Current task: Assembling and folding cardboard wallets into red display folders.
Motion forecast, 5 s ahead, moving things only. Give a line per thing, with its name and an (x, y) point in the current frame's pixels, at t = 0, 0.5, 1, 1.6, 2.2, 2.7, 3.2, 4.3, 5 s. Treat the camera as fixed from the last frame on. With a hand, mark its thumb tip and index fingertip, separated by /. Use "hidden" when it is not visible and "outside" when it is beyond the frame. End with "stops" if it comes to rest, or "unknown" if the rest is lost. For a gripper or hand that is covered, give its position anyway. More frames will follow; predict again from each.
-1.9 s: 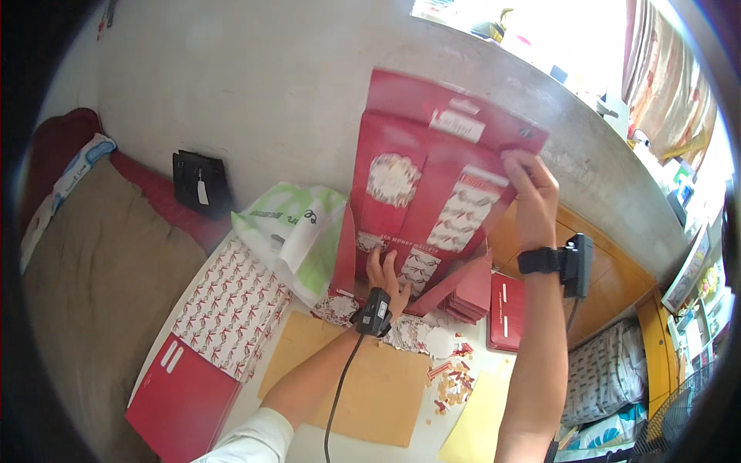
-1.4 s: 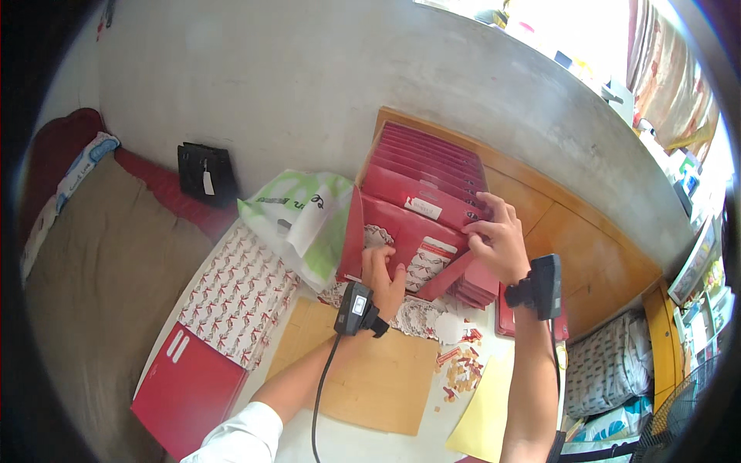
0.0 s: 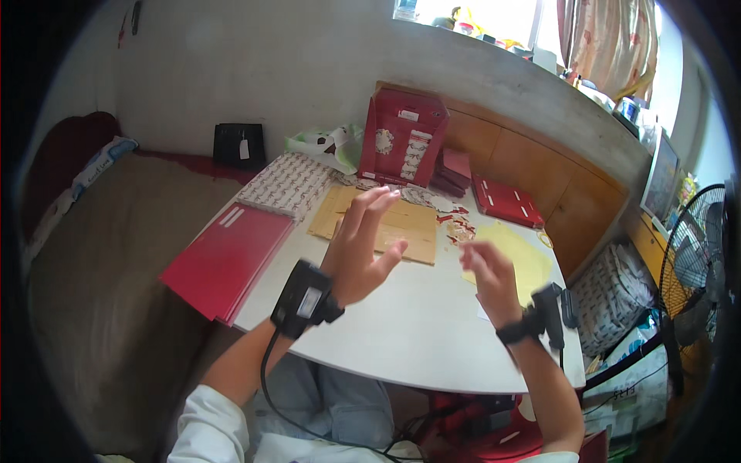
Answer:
red die-cut cardboard sheet: (507, 201) (507, 201) (507, 201) (510, 201) (499, 195) (513, 228) (380, 346) (382, 326) (379, 324)
left hand: (396, 243)/(394, 193) (370, 298)/(370, 258) (376, 317)/(378, 281) (376, 316)/(378, 281) (373, 314)/(374, 278) (365, 313)/(362, 272) (333, 357)/(355, 349) (378, 353)/(387, 333) (420, 366)/(427, 363)
right hand: (470, 254)/(462, 249) (463, 311)/(459, 308) (491, 225)/(496, 212) (492, 221)/(492, 215) (514, 198)/(516, 192) (549, 246)/(555, 234) (479, 322)/(481, 314) (418, 365)/(417, 336) (437, 354)/(435, 343)

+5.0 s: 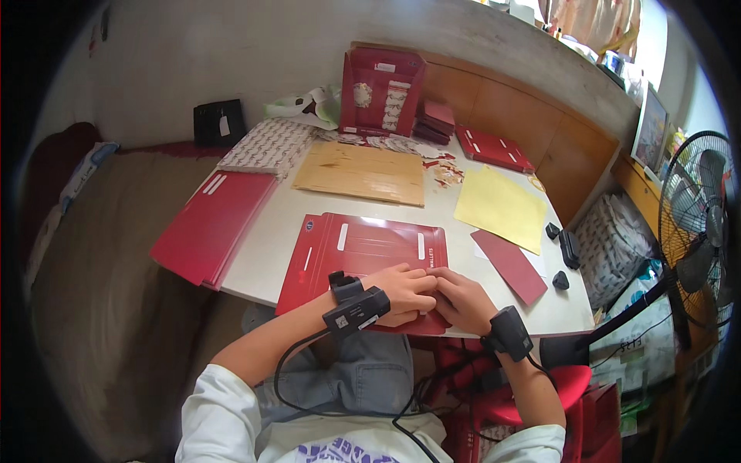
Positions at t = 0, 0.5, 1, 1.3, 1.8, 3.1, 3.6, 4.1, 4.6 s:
left hand: (416, 313)/(424, 308) (410, 314)/(422, 305) (334, 298)/(368, 279) (341, 285)/(367, 266) (358, 267)/(366, 223) (378, 288)/(386, 257) (373, 274)/(383, 240) (375, 273)/(382, 256) (375, 279)/(373, 275)
right hand: (434, 298)/(430, 286) (431, 297)/(427, 284) (431, 295)/(426, 286) (433, 298)/(426, 286) (419, 278)/(418, 252) (394, 289)/(398, 263) (397, 282)/(401, 243) (397, 273)/(397, 256) (402, 281)/(403, 278)

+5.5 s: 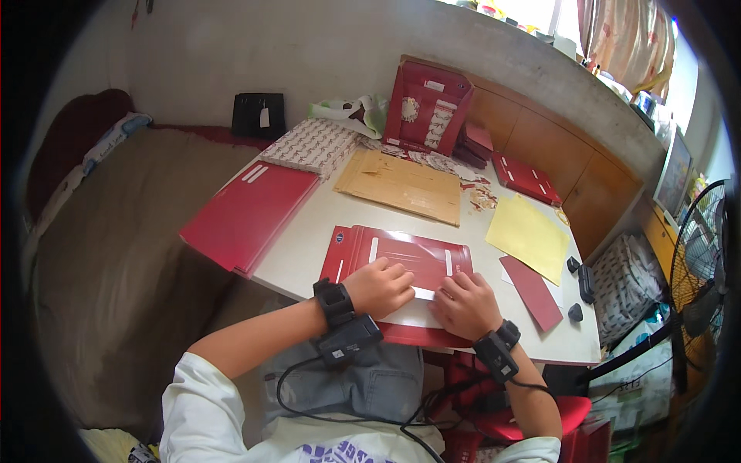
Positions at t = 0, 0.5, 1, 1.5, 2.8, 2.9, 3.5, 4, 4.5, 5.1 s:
left hand: (399, 297)/(397, 292) (407, 305)/(410, 297) (403, 308)/(419, 279) (396, 314)/(404, 306) (402, 289)/(413, 269) (405, 291)/(418, 271) (384, 300)/(400, 282) (382, 299)/(393, 283) (393, 308)/(399, 282) (400, 319)/(398, 286)
right hand: (438, 304)/(443, 302) (427, 308)/(430, 305) (428, 311)/(433, 289) (429, 317)/(422, 302) (417, 324)/(416, 298) (418, 324)/(416, 298) (411, 318)/(414, 285) stops

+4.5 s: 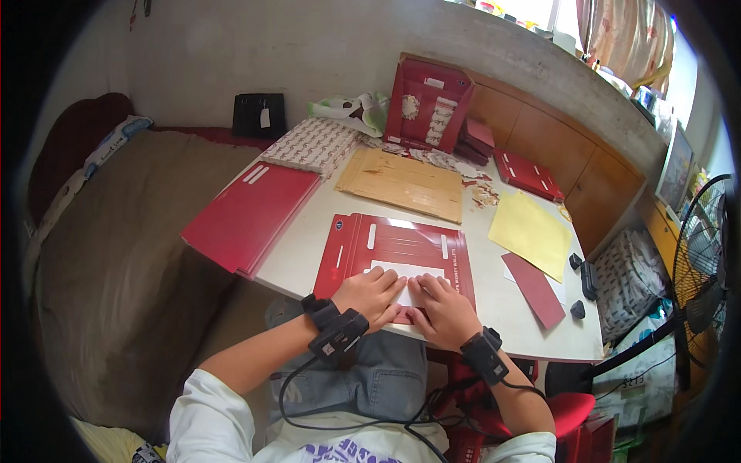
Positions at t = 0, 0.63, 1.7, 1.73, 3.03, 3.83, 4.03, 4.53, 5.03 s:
red die-cut cardboard sheet: (396, 269) (395, 270) (401, 282) (401, 282) (413, 291) stops
left hand: (395, 306)/(402, 280) (403, 317)/(401, 284) (381, 309)/(400, 276) (379, 311)/(401, 286) (395, 338)/(410, 303) (407, 328)/(415, 301) (398, 331)/(414, 302) (388, 290)/(406, 250) (385, 295)/(407, 287)
right hand: (411, 312)/(416, 284) (414, 313)/(418, 284) (412, 315)/(420, 277) (411, 320)/(419, 284) (426, 316)/(428, 278) (435, 334)/(429, 299) (443, 327)/(431, 300) (441, 300)/(450, 266) (440, 306)/(431, 292)

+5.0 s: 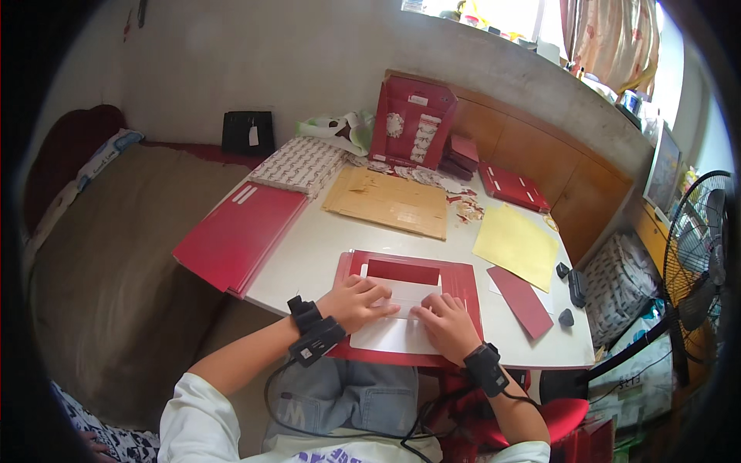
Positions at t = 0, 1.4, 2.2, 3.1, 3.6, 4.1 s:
left hand: (373, 310)/(395, 302) (383, 330)/(399, 314) (384, 318)/(397, 305) (378, 338)/(388, 322) (378, 331)/(388, 318) (388, 316)/(402, 292)
right hand: (427, 320)/(418, 306) (395, 342)/(409, 309) (399, 336)/(414, 313) (420, 341)/(417, 329) (422, 331)/(416, 317) (417, 327)/(415, 302)

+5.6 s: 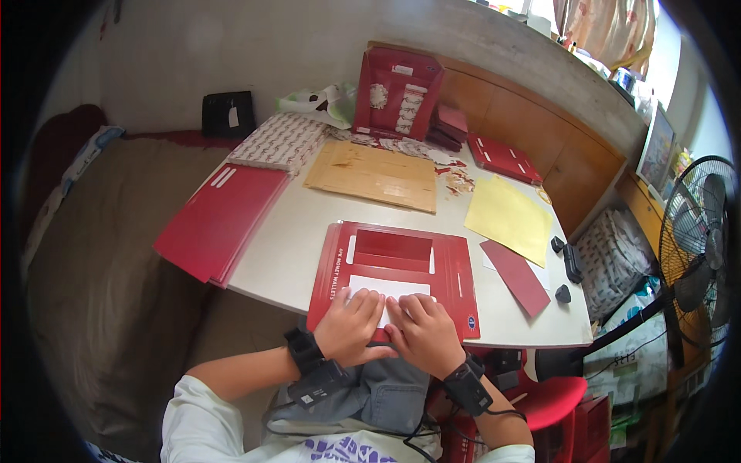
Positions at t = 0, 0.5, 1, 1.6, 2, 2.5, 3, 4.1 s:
left hand: (390, 353)/(380, 296) (367, 325)/(379, 294) (381, 343)/(387, 298) (385, 334)/(387, 286) (373, 330)/(387, 313) (368, 321)/(376, 305) (376, 292)/(381, 283) (376, 316)/(377, 302)
right hand: (392, 326)/(393, 299) (385, 331)/(405, 300) (383, 331)/(399, 297) (391, 324)/(397, 292) (405, 328)/(404, 311) (403, 326)/(399, 312) (403, 298)/(405, 288) (374, 330)/(398, 304)

